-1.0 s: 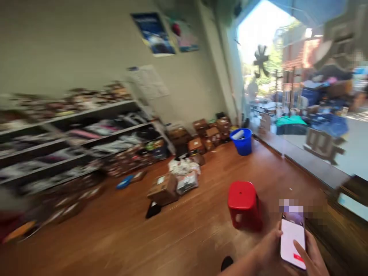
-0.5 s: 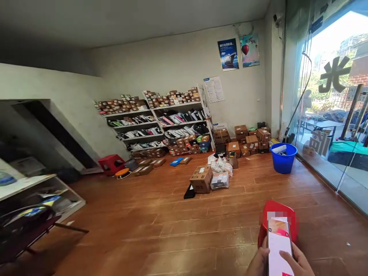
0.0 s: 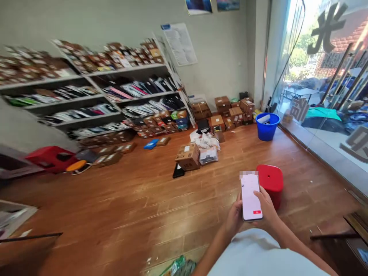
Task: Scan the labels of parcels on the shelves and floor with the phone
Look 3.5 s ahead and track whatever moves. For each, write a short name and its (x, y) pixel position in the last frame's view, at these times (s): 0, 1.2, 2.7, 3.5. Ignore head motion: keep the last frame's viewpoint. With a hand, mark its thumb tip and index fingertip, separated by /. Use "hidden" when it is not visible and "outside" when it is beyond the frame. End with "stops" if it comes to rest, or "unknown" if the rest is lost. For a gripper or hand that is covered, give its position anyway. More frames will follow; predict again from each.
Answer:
left hand: (246, 204)/(251, 187) (240, 204)/(245, 186) (241, 212)/(247, 185) (240, 214)/(247, 184)
right hand: (253, 192)/(250, 193) (249, 204)/(246, 194) (249, 198)/(247, 194) (248, 209)/(248, 193)

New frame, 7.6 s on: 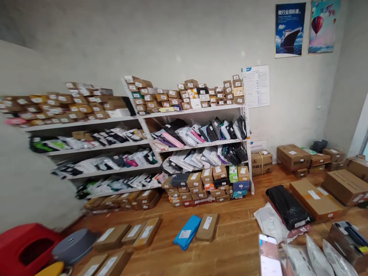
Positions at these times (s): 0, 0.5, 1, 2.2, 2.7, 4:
smartphone: hidden (252, 173) (241, 151) hidden (231, 124) (234, 126)
large light grey mailer bag: (236, 130) (236, 130) (236, 130) (233, 128) (232, 126) (228, 133)
black plastic mailer bag: (241, 127) (241, 127) (241, 127) (236, 119) (232, 113) (232, 113)

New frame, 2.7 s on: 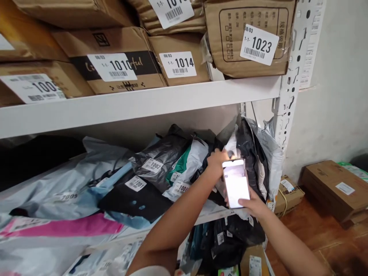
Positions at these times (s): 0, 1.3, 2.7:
smartphone: (236, 183) (255, 205) (256, 193)
large light grey mailer bag: (231, 150) (221, 174) (229, 172)
left hand: (232, 159)/(226, 159) (207, 155)/(201, 162) (226, 160)/(217, 157)
right hand: (240, 204)/(232, 188) (268, 188)/(242, 204) (268, 179)/(242, 180)

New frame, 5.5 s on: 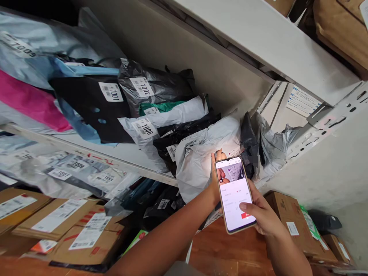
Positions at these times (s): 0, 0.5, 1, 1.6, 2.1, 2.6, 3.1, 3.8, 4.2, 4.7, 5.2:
smartphone: (235, 194) (234, 195) (221, 159) (238, 168) (236, 176) (237, 180) (238, 184) (237, 185) (237, 185) (237, 185) (221, 206)
right hand: (238, 206)/(234, 182) (237, 207)/(232, 182) (224, 165)/(219, 157) (244, 175)/(237, 171) (239, 184)/(235, 177) (237, 189)/(233, 179) (240, 194)/(234, 182) (236, 210)/(233, 184) (236, 211)/(232, 185) (239, 212)/(232, 184) (233, 235)/(213, 189)

